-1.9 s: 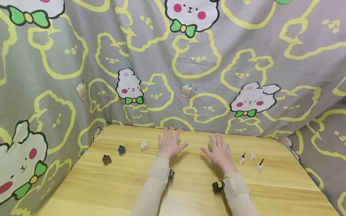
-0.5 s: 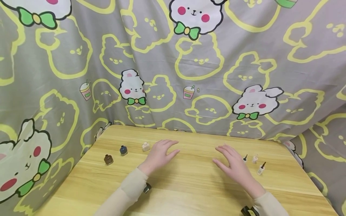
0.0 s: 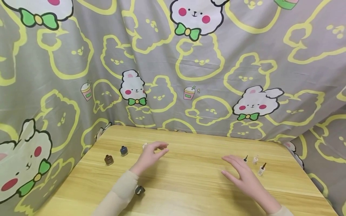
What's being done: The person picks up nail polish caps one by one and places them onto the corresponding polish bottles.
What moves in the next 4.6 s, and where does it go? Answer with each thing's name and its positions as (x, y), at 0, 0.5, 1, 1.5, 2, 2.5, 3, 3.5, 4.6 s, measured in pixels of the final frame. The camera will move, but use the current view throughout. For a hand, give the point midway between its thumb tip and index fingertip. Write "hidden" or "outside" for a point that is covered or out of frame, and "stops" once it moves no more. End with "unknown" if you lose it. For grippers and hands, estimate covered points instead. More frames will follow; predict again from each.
left hand: (169, 148) (158, 147) (150, 146) (144, 145) (145, 145) (146, 145) (147, 147) stops
right hand: (223, 166) (229, 170) (236, 172) (247, 171) (262, 170) (275, 164) (292, 161) (299, 161) (278, 156)

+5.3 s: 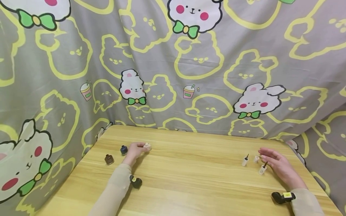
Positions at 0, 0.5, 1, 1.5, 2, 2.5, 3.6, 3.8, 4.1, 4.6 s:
pale pink nail polish bottle: (147, 147) (148, 147) (153, 145) (158, 145) (163, 148) (169, 152) (175, 156) (176, 156) stops
white brush cap with pale pink tip: (256, 159) (256, 159) (256, 159) (257, 159) (258, 159) (269, 160) (278, 170) (274, 171) (264, 171) (249, 170)
left hand: (147, 147) (148, 147) (153, 146) (158, 147) (165, 150) (171, 154) (178, 157) (178, 158) (179, 159) (180, 160)
right hand: (264, 154) (260, 156) (257, 158) (257, 159) (259, 159) (269, 161) (279, 171) (274, 171) (265, 173) (250, 171)

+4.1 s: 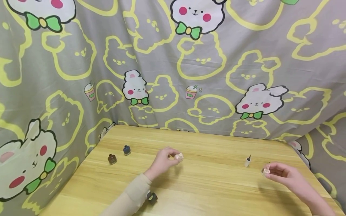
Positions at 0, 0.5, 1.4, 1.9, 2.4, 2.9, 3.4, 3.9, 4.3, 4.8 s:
pale pink nail polish bottle: (179, 157) (180, 158) (185, 156) (191, 156) (194, 155) (195, 157) (196, 160) (197, 163) stops
white brush cap with pale pink tip: (267, 172) (252, 170) (235, 162) (226, 159) (221, 157) (215, 156) (212, 158) (211, 160) (210, 160) (207, 161)
left hand: (182, 159) (183, 160) (189, 159) (194, 158) (197, 158) (198, 160) (199, 163) (201, 165) (202, 167) (203, 168)
right hand: (268, 173) (252, 172) (235, 165) (227, 160) (219, 159) (212, 158) (211, 160) (210, 162) stops

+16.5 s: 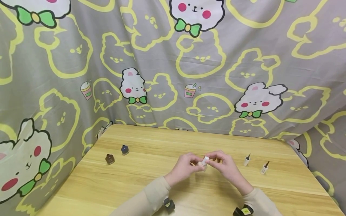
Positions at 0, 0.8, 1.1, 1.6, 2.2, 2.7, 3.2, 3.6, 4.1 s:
pale pink nail polish bottle: (202, 164) (202, 166) (202, 165) (195, 155) (186, 146) (181, 141) (179, 140) stops
white brush cap with pale pink tip: (206, 160) (207, 161) (207, 160) (198, 151) (188, 141) (182, 137) (180, 135) stops
left hand: (206, 167) (205, 169) (205, 168) (198, 157) (188, 147) (182, 141) (180, 139) stops
right hand: (206, 160) (207, 162) (207, 160) (213, 153) (220, 149) (228, 152) (234, 157) (242, 162) (256, 166)

